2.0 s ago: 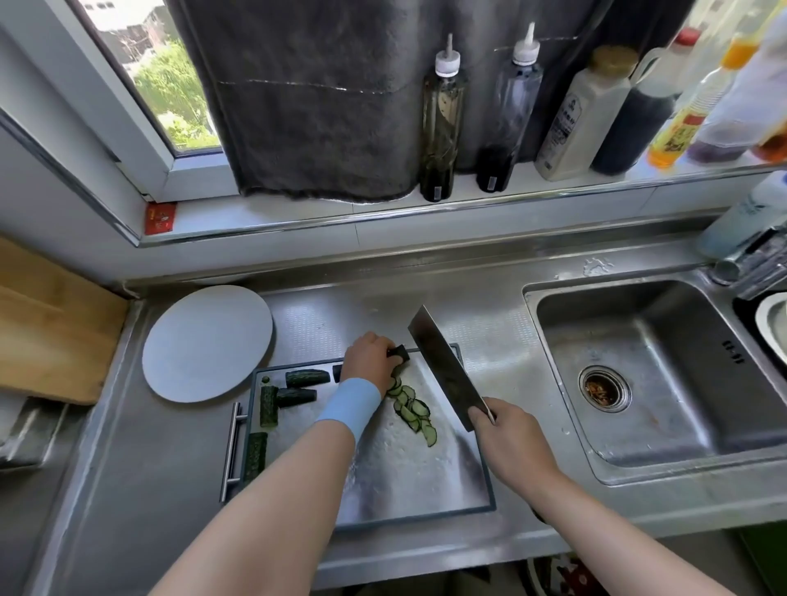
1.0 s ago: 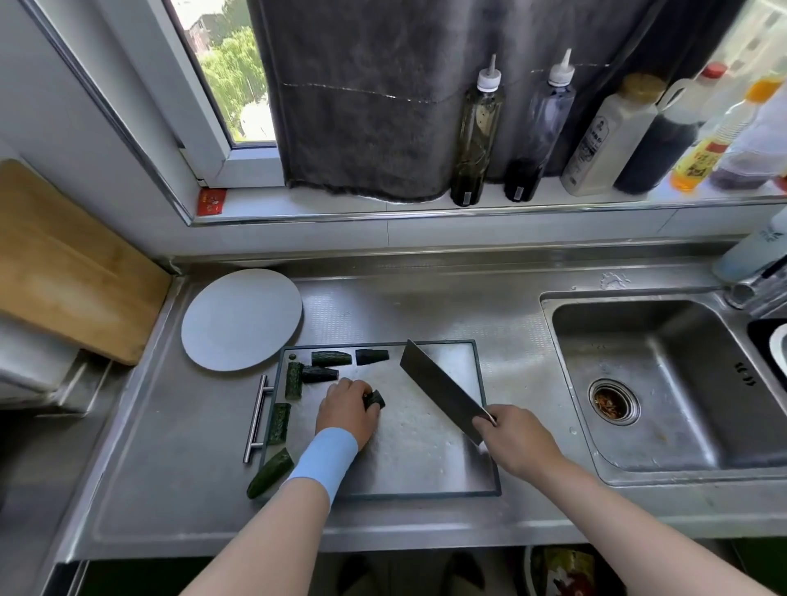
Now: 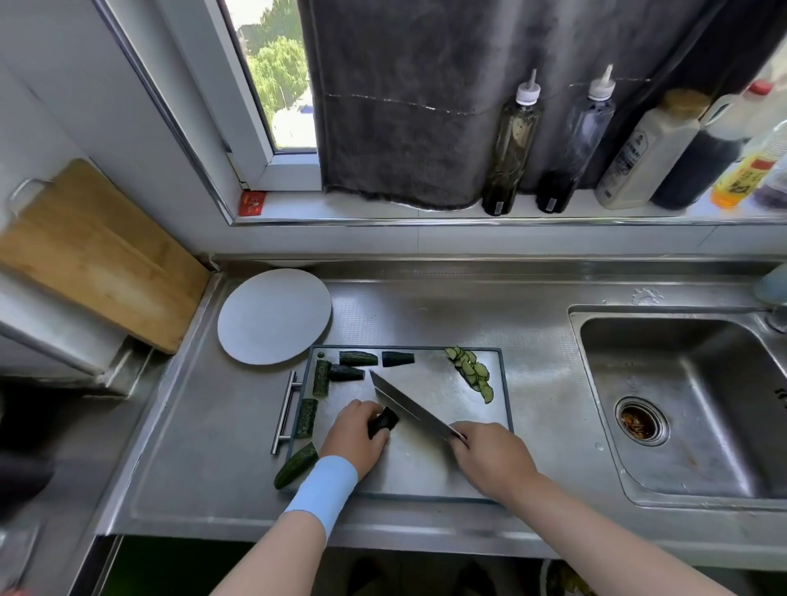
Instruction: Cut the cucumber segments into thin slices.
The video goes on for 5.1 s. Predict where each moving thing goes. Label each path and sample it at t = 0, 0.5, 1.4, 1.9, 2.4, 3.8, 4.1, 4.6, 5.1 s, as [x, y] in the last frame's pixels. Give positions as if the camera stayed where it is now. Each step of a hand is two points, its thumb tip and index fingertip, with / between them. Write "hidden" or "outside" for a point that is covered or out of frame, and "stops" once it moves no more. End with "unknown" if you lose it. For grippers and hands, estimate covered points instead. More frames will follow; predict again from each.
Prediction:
steel cleaver: [416, 409] [390, 414] [379, 417] [378, 414] [379, 411] [376, 414] [367, 410] [390, 427] [376, 415]
dark green cucumber segment: [382, 421] [381, 425] [376, 432] [377, 431] [376, 429] [373, 433] stops
left hand: [384, 425]/[382, 409] [383, 432]/[386, 420] [380, 438]/[385, 425] stops
right hand: [456, 434]/[453, 451] [434, 441]/[414, 436] [423, 443]/[411, 437] [425, 439]/[416, 436] [421, 433]/[410, 436] [418, 438]/[405, 443] [409, 431]/[395, 432] [438, 453]/[425, 455] [421, 442]/[405, 449]

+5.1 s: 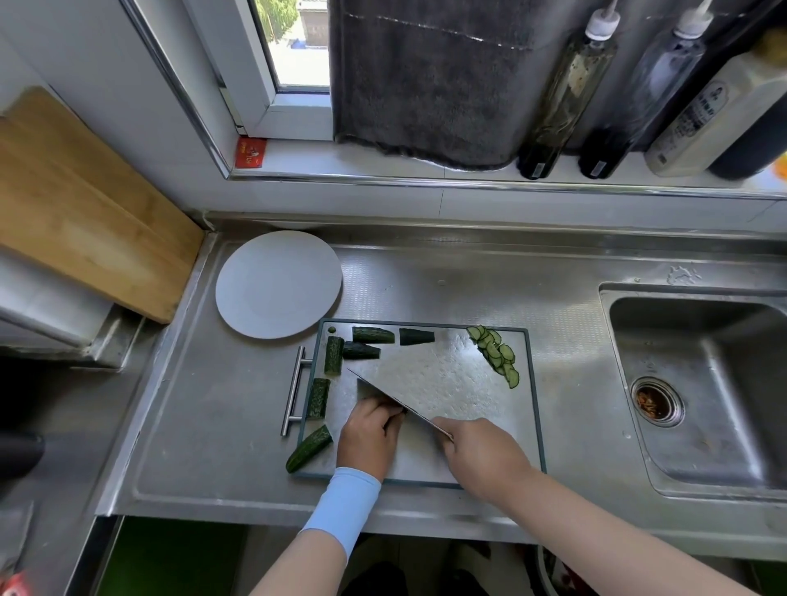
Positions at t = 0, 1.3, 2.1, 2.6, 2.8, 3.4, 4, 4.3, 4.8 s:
steel cleaver: [397, 402] [397, 403] [414, 419] [391, 402] [382, 397] [409, 417] [383, 399] [393, 410] [407, 416]
right hand: [448, 433]/[429, 438] [444, 431]/[429, 437] [465, 449]/[446, 439] [442, 432]/[423, 433] [432, 426]/[417, 433] [461, 449]/[444, 444] [431, 429]/[412, 425] [443, 441]/[427, 438] [451, 446]/[435, 452]

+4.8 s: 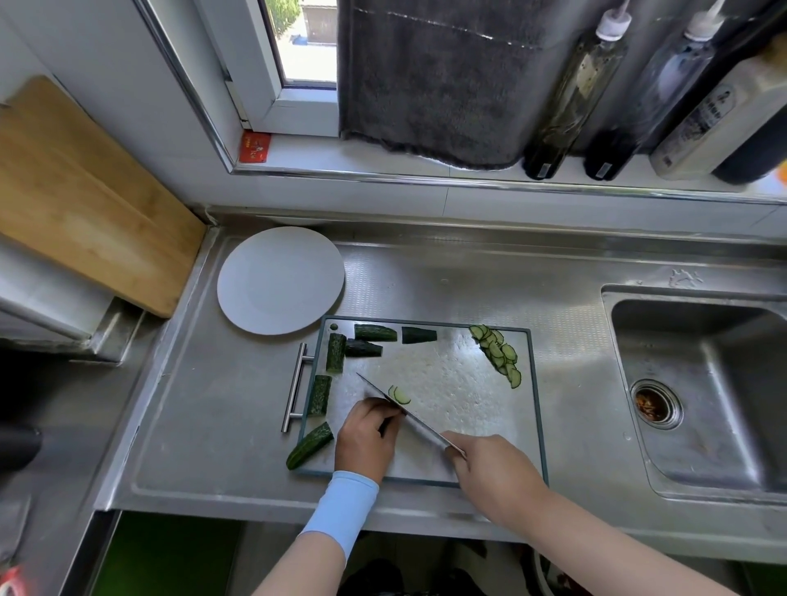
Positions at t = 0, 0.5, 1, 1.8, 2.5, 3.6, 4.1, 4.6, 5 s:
steel cleaver: [409, 414] [387, 398] [407, 418] [383, 399] [403, 417] [404, 421] [385, 416] [375, 414] [400, 403]
dark green cucumber segment: [385, 424] [387, 426] [385, 426] [385, 428] [383, 429] [382, 432] [375, 435] stops
left hand: [397, 421]/[398, 415] [394, 424]/[397, 415] [394, 425]/[395, 418] [394, 424]/[395, 418] [393, 424]/[395, 418] [392, 426]/[394, 419] [386, 431]/[388, 422] [382, 437]/[386, 430] [384, 431]/[386, 430]
right hand: [454, 444]/[437, 451] [435, 431]/[421, 438] [459, 448]/[443, 453] [429, 431]/[414, 432] [451, 451]/[433, 445] [451, 452]/[429, 442] [435, 453]/[417, 453] [422, 450]/[406, 454] [443, 438]/[433, 456]

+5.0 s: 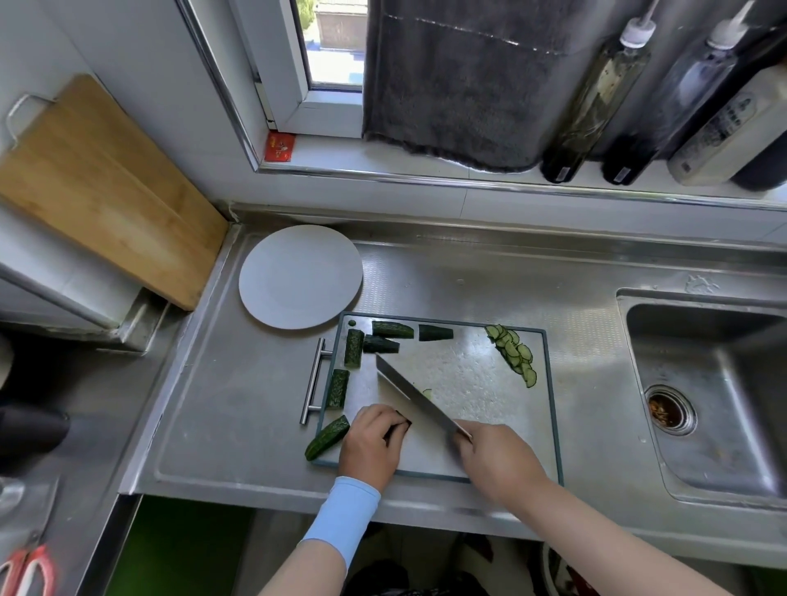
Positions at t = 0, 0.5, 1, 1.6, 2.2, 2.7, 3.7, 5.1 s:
steel cleaver: [418, 397] [457, 390] [504, 406] [501, 399] [527, 368] [495, 426] [437, 402] [489, 381]
dark green cucumber segment: [392, 430] [413, 425] hidden hidden hidden hidden [416, 413] [428, 401]
small batch of thin cucumber slices: [427, 393] [462, 377] [508, 379] [504, 390] [492, 382] [501, 365] stops
left hand: [401, 425]/[404, 424] [383, 380]/[397, 363] [484, 389]/[499, 372] [437, 359]/[459, 342] [459, 375]/[451, 355] [414, 397]/[423, 372] [418, 422]/[420, 416] [428, 413]/[432, 407]
right hand: [461, 433]/[451, 450] [517, 415]/[499, 390] [557, 443]/[544, 428] [545, 411]/[538, 417] [565, 408]/[571, 435] [537, 458]/[554, 489] [485, 432]/[493, 453] [530, 421]/[515, 399]

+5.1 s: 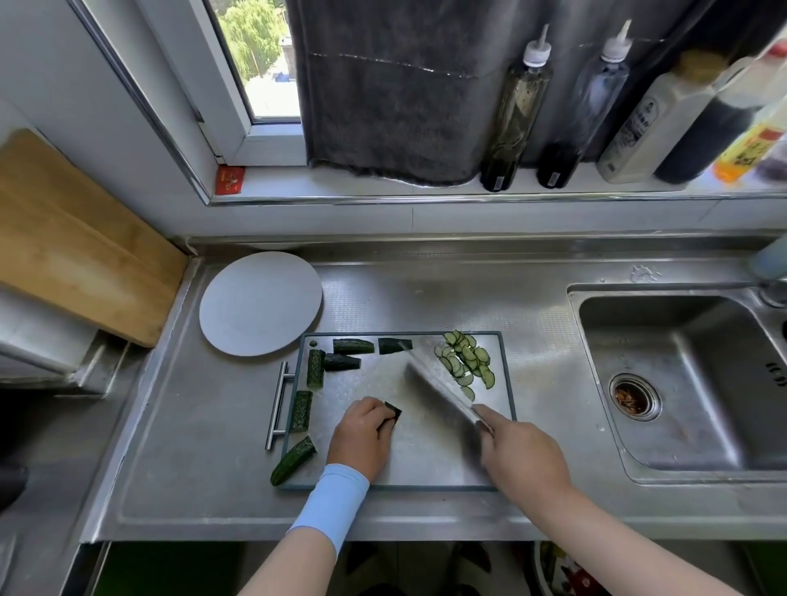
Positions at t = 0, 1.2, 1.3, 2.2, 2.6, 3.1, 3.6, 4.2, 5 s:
steel cleaver: [443, 387] [388, 413] [389, 413] [374, 403] [398, 421] [390, 414] [381, 412] [400, 423] [388, 419]
dark green cucumber segment: [390, 413] [377, 427] stops
right hand: [483, 422]/[469, 402] [443, 446]/[425, 430] [445, 446]/[423, 431] [421, 431]/[403, 423] [449, 452]/[431, 443] [440, 442]/[420, 433] [429, 440]/[415, 434] [449, 452]/[434, 447] [438, 446]/[422, 441]

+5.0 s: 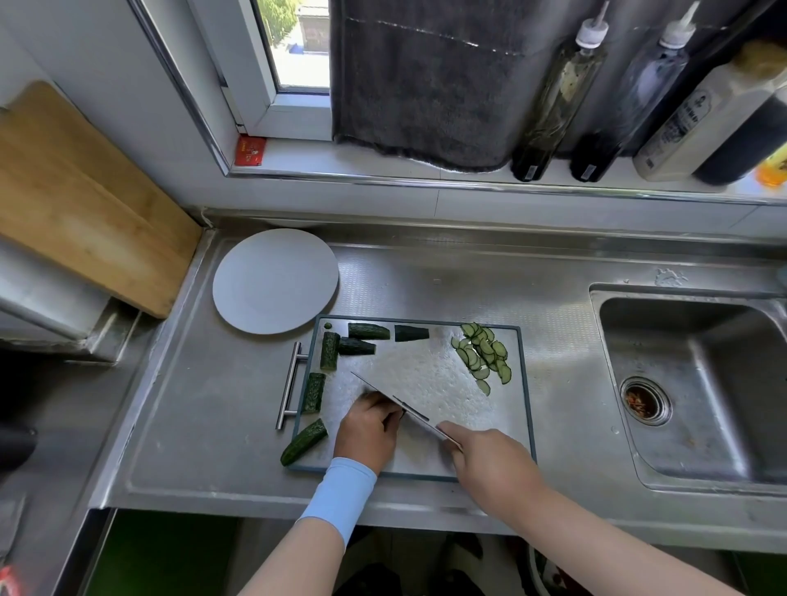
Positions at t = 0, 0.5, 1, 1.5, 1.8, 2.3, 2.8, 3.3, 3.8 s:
steel cleaver: [405, 408] [410, 410] [389, 395] [415, 416] [407, 409] [390, 396] [412, 414] [387, 396] [407, 413]
right hand: [454, 439]/[437, 432] [458, 440]/[442, 435] [435, 426]/[418, 423] [465, 451]/[451, 437] [457, 443]/[439, 441] [440, 432]/[421, 429] [460, 446]/[441, 433] [433, 428]/[414, 423] [454, 446]/[436, 437]

